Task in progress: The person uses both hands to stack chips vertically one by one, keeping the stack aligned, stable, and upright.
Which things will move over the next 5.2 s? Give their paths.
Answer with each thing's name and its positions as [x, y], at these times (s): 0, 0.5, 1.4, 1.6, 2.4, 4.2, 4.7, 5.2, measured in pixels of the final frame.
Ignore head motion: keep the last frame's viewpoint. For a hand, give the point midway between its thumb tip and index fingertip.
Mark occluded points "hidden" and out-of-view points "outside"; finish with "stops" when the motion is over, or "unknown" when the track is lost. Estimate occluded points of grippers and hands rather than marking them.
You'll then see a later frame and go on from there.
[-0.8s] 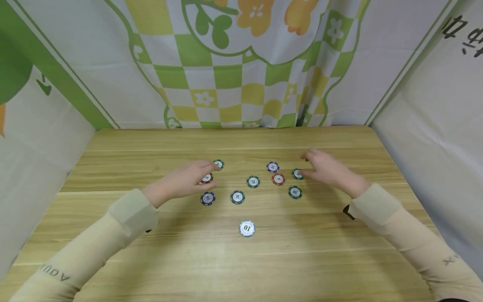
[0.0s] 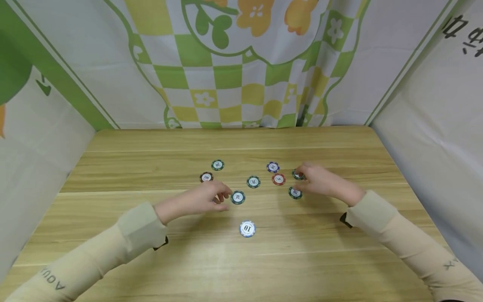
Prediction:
left hand: [224, 200] [231, 210] [237, 224] [238, 225] stops
right hand: [287, 179] [286, 184] [286, 188] [287, 190] [286, 191] [285, 198] [285, 198] [285, 194]

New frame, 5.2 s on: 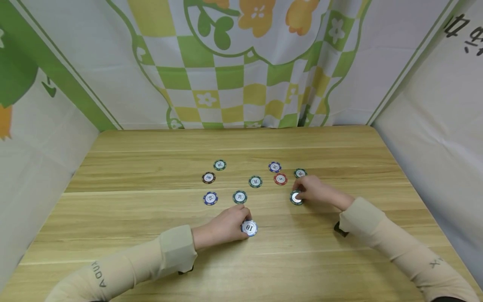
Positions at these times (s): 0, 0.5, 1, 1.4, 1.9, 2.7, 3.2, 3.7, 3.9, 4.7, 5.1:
green poker chip: [297, 198] [297, 198] [293, 202] [289, 203] [282, 208] [265, 217] [261, 222] [259, 224] [257, 225] [252, 227] [251, 228]
right hand: [287, 194] [288, 192] [286, 195] [283, 196] [276, 201] [261, 209] [256, 214] [255, 216] [254, 216] [250, 220] [249, 221]

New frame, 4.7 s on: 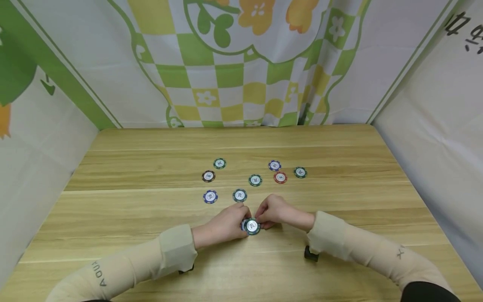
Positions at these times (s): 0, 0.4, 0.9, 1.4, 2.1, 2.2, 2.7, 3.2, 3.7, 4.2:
right hand: [250, 219] [249, 219] [249, 219] [250, 209] [256, 185] [256, 183] [251, 180] [248, 178] [248, 179] [251, 182]

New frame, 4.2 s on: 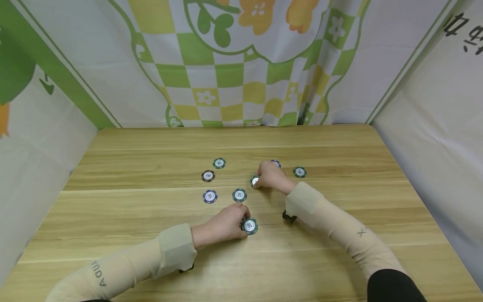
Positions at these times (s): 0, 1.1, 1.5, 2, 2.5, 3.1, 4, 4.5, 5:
green poker chip: [257, 181] [259, 199] [260, 208] [258, 217] [254, 222] [251, 225] stops
right hand: [251, 182] [254, 192] [255, 200] [254, 209] [251, 214] [248, 218] [248, 218] [257, 207] [267, 188]

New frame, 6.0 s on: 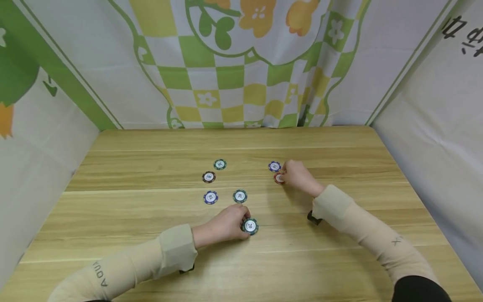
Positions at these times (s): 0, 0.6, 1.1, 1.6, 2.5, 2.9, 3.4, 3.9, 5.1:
red poker chip: [280, 178] [280, 178] [279, 178] [280, 177] [282, 184] [281, 189] [277, 197] [269, 206] [254, 224]
right hand: [274, 177] [270, 179] [271, 179] [271, 177] [274, 178] [274, 183] [270, 191] [263, 199] [249, 216]

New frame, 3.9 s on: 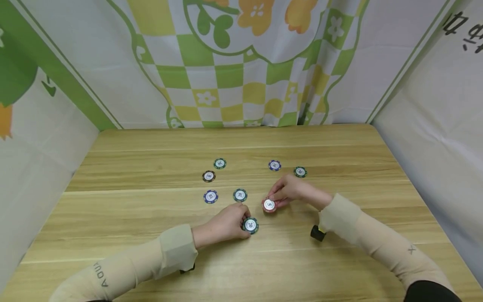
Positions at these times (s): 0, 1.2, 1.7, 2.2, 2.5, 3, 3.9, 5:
red poker chip: [269, 205] [254, 223] stops
right hand: [263, 198] [249, 215] [248, 217] [247, 217] [247, 217] [251, 214] [266, 186] [268, 164]

